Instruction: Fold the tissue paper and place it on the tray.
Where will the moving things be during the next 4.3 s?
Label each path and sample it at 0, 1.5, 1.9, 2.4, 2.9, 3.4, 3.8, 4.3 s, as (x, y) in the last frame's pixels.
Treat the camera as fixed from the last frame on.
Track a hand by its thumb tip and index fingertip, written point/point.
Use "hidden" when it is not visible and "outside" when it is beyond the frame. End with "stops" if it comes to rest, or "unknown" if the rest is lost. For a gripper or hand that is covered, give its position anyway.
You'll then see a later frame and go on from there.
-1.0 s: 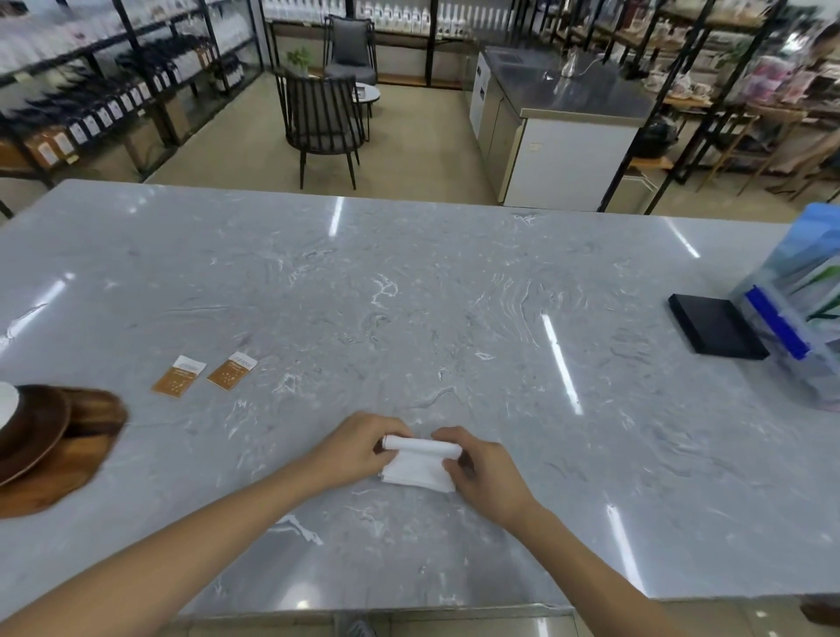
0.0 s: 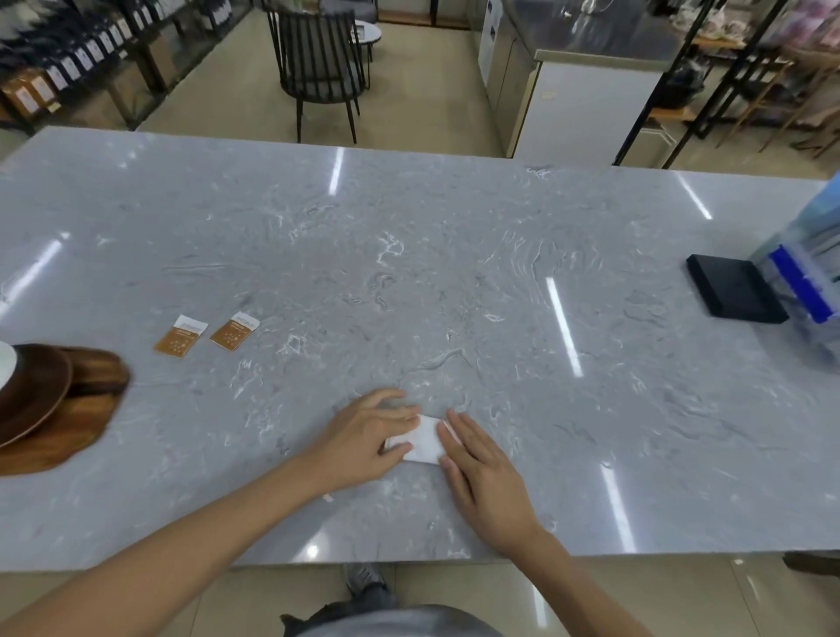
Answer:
white tissue paper: (420, 440) (176, 583) outside outside outside outside outside outside
left hand: (410, 444)/(421, 419) (120, 541)/(131, 494) outside outside outside outside outside outside
right hand: (445, 461)/(441, 427) (208, 592)/(173, 576) outside outside outside outside outside outside

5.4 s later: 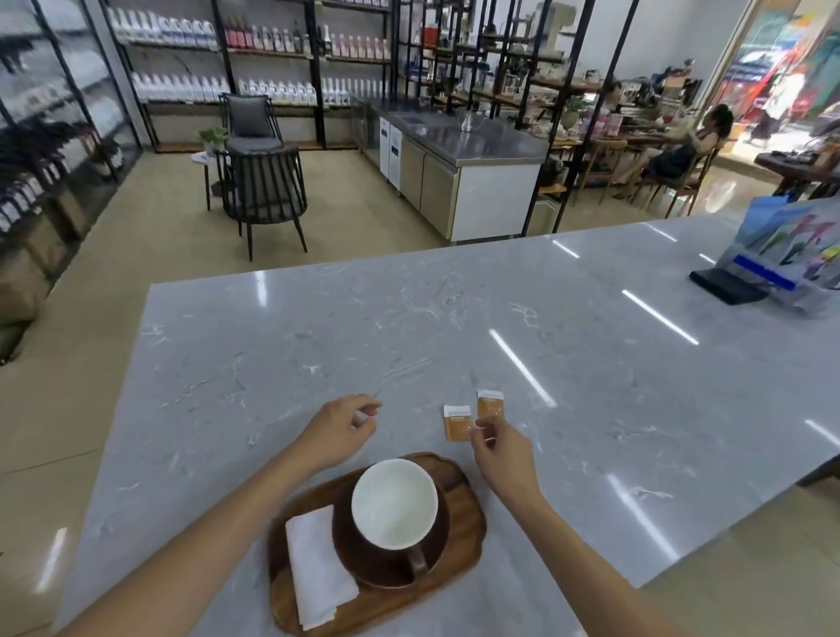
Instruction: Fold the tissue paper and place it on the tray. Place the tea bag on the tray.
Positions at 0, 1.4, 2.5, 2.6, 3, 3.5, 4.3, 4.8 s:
orange and white tea bag: (457, 423) (450, 387) (483, 404) (488, 407) (489, 443) (470, 487) (454, 497) (454, 496)
orange and white tea bag: (490, 406) (489, 405) (510, 401) (509, 406) (496, 440) (474, 485) (456, 497) (457, 496)
left hand: (370, 421)/(378, 405) (463, 385)/(457, 376) (488, 396)/(492, 387) (495, 400)/(497, 392) (490, 446)/(494, 426) (490, 522)/(472, 492) (492, 555)/(472, 518) (496, 556)/(476, 519)
right hand: (477, 429)/(476, 426) (503, 387)/(508, 382) (522, 390)/(513, 379) (520, 395)/(511, 385) (505, 429)/(495, 414) (480, 472)/(472, 467) (467, 482)/(461, 469) (470, 480)/(465, 468)

